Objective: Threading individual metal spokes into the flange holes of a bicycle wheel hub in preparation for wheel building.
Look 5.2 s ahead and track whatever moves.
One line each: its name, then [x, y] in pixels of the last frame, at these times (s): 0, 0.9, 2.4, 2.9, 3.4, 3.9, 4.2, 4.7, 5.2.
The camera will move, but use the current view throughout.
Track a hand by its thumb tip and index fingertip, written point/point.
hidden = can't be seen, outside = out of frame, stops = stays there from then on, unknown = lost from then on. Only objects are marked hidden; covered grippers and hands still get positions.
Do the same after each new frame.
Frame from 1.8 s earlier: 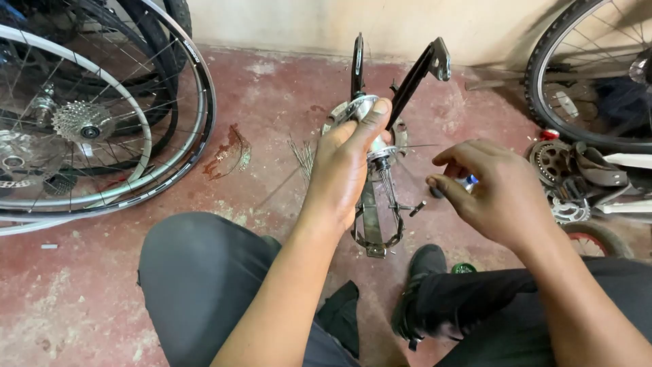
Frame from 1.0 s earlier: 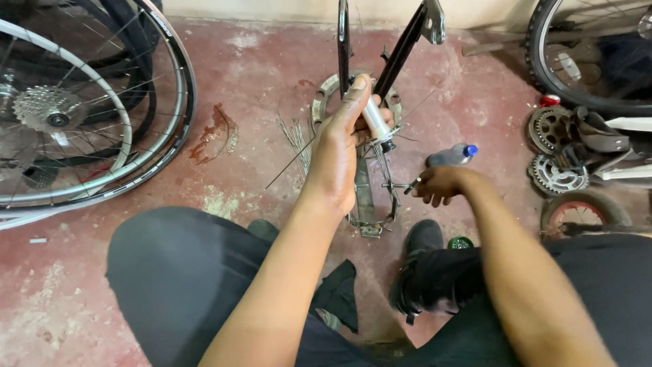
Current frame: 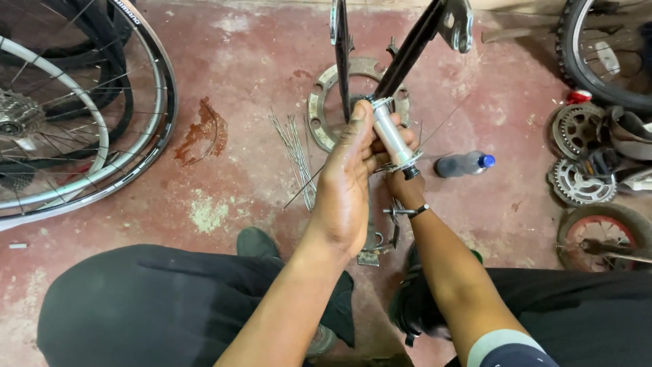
silver bicycle wheel hub: [390, 137] [369, 136] [340, 168] [358, 160] [371, 166] [380, 171] stops
metal spoke: hidden hidden [403, 164] [416, 150] hidden hidden hidden hidden hidden
left hand: [351, 119]/[402, 118] [325, 119]/[381, 116] [281, 147]/[347, 134] [308, 126]/[355, 128] [334, 138]/[380, 146] [346, 144]/[394, 148] [348, 146]/[394, 146] [345, 148]/[391, 147] [344, 142]/[388, 148]
right hand: [391, 176]/[394, 177] [387, 175]/[394, 179] [404, 179]/[407, 179] [415, 172]/[416, 172] [403, 173]/[405, 167] [395, 183]/[392, 177] [396, 184]/[396, 178] [397, 187]/[393, 182] [393, 180]/[397, 179]

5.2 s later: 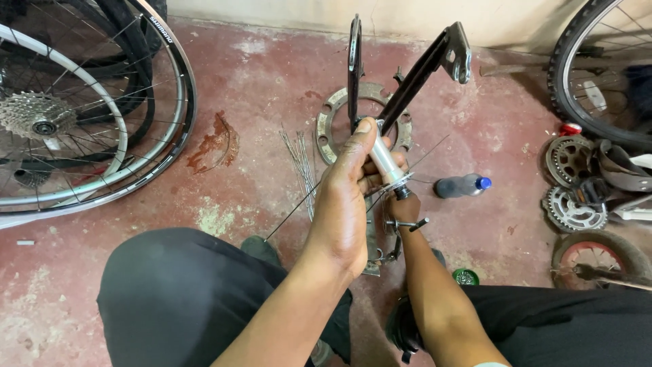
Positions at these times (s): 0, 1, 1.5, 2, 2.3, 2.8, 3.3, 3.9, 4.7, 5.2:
silver bicycle wheel hub: [383, 159] [387, 121] [371, 100] [367, 106] [367, 107] [372, 116] [377, 121] [491, 238] [540, 291] [549, 305]
metal spoke: hidden [599, 112] [589, 97] [592, 209] [575, 241] [572, 237] [597, 206] outside [634, 205] [642, 219]
left hand: [359, 133]/[394, 145] [354, 91]/[401, 92] [349, 111]/[388, 104] [345, 110]/[373, 119] [344, 115]/[376, 118] [349, 117]/[378, 124] [355, 124]/[385, 132] [478, 239]/[497, 239] [528, 297]/[539, 296] [536, 309]/[538, 318]
right hand: [393, 194]/[396, 194] [614, 107]/[623, 71] outside outside outside outside outside outside outside outside

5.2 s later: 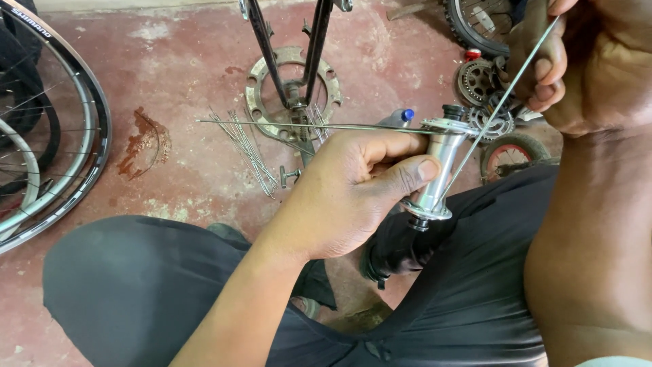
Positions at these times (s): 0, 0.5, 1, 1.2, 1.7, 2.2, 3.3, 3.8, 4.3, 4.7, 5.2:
silver bicycle wheel hub: [438, 168] [430, 161] [397, 118] [375, 93] [334, 67] [278, 58] [263, 60] [281, 60] [281, 68] [282, 67] [273, 74]
metal spoke: [504, 97] [462, 132] [412, 182] [393, 169] [377, 149] [366, 183] [400, 110] [372, 74] [351, 66] [350, 59] [334, 69]
left hand: [430, 174]/[434, 183] [424, 164]/[431, 170] [391, 125]/[408, 112] [365, 105]/[383, 99] [327, 82]/[339, 51] [270, 66]/[283, 42] [257, 62]/[269, 53] [272, 62]/[295, 64] [272, 69]/[294, 69] [266, 68]/[292, 69] [255, 73]/[285, 73]
right hand: outside/[574, 6] [487, 72]/[453, 81] [473, 120]/[473, 122] [394, 197]/[413, 182] [382, 184]/[398, 191] [375, 202]/[392, 205] [446, 108]/[450, 155] [372, 95]/[355, 111] [341, 153]/[345, 155] [334, 155]/[340, 155] [332, 154]/[341, 154]

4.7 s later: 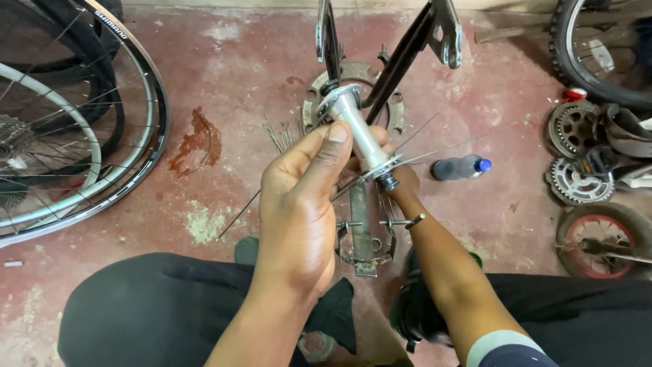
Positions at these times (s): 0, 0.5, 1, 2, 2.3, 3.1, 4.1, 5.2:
silver bicycle wheel hub: [360, 134] [345, 137] [344, 142] [367, 163] [415, 195] [423, 202] [490, 166] [432, 181]
metal spoke: [461, 143] [432, 147] [433, 157] [453, 210] [515, 299] hidden [425, 181] hidden
metal spoke: hidden hidden hidden hidden [629, 6] [401, 160] [529, 65] [435, 127]
metal spoke: hidden hidden hidden hidden outside [413, 159] [535, 66] [443, 128]
left hand: [339, 138]/[371, 133] [323, 139]/[359, 133] [320, 143]/[358, 135] [339, 144]/[383, 167] [383, 151]/[427, 174] [355, 138]/[430, 187] [375, 194]/[391, 197] [383, 170]/[359, 190]
right hand: [382, 173]/[389, 173] [380, 173]/[390, 173] [386, 170]/[393, 171] [581, 92]/[571, 100] outside [424, 291]/[430, 148] [462, 249]/[509, 115] [415, 257]/[447, 139]

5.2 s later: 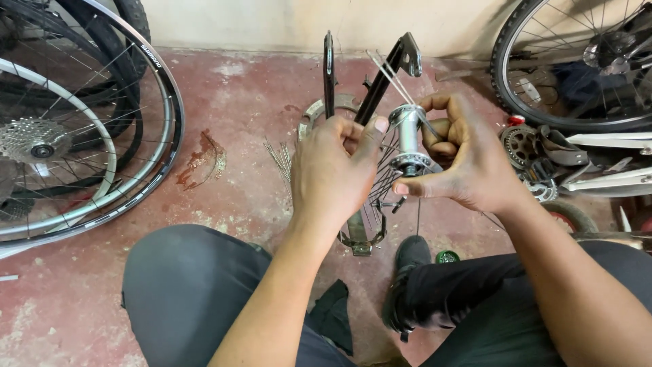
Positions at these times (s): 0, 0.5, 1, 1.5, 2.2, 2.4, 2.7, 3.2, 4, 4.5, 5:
silver bicycle wheel hub: [409, 138] [408, 139] [408, 135] [398, 146] [386, 141] [377, 133] [390, 148] [411, 165] [350, 144] [361, 161] [370, 165]
metal spoke: hidden hidden hidden [470, 84] [455, 97] [421, 116] [421, 214] [414, 262] [352, 239] hidden hidden
metal spoke: [407, 100] [408, 99] [408, 98] [419, 101] [423, 99] [423, 82] [608, 26] [525, 75] [485, 117] [451, 125] [453, 133]
metal spoke: [413, 100] [413, 99] [413, 98] [424, 98] [428, 94] [428, 80] [613, 25] [529, 75] [487, 119] [453, 126] [455, 134]
left hand: [377, 125]/[360, 148] [371, 124]/[368, 118] [377, 137]/[378, 169] [403, 142]/[417, 123] [371, 124]/[394, 145] [368, 125]/[386, 135] [388, 140]/[398, 153] [413, 139]/[401, 187] [335, 108]/[365, 141] [358, 118]/[344, 184] [366, 112]/[342, 188]
right hand: [401, 191]/[416, 111] [401, 190]/[416, 111] [400, 189]/[417, 109] [397, 191]/[402, 132] [386, 196]/[395, 111] [425, 161]/[433, 90] [592, 55]/[578, 58] [531, 101]/[528, 84] [501, 117]/[500, 109] [472, 127]/[467, 122] [472, 129]/[469, 124]

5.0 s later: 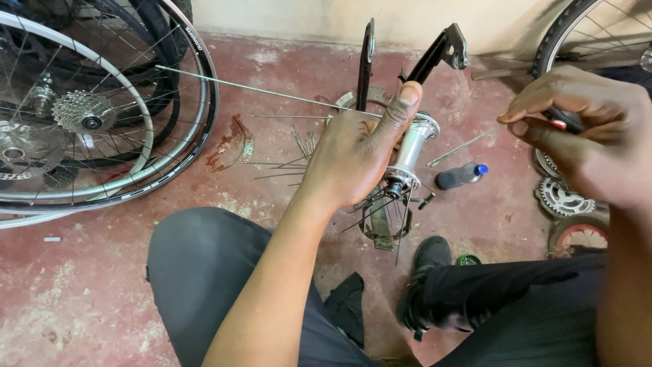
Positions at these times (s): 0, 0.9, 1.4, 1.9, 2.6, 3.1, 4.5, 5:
silver bicycle wheel hub: [410, 153] [428, 166] [436, 172] [440, 183] [440, 174] [434, 170] [413, 140] [354, 117]
metal spoke: [493, 129] [489, 138] [487, 142] [474, 155] [470, 154] [461, 150] [399, 226] [413, 258]
metal spoke: [495, 131] [491, 140] [489, 145] [477, 158] [519, 152] hidden [399, 220] [416, 273]
left hand: [412, 99]/[377, 175] [437, 116]/[400, 187] [448, 126]/[390, 195] [455, 136]/[397, 202] [457, 156]/[418, 199] [451, 152]/[421, 193] [407, 125]/[387, 166] [346, 99]/[344, 141]
right hand: [513, 126]/[512, 122] [505, 131]/[502, 131] [513, 138]/[498, 137] [523, 157]/[484, 151] [524, 101]/[530, 116] [541, 77]/[534, 85] [400, 237]/[408, 256] [433, 280]/[446, 291]

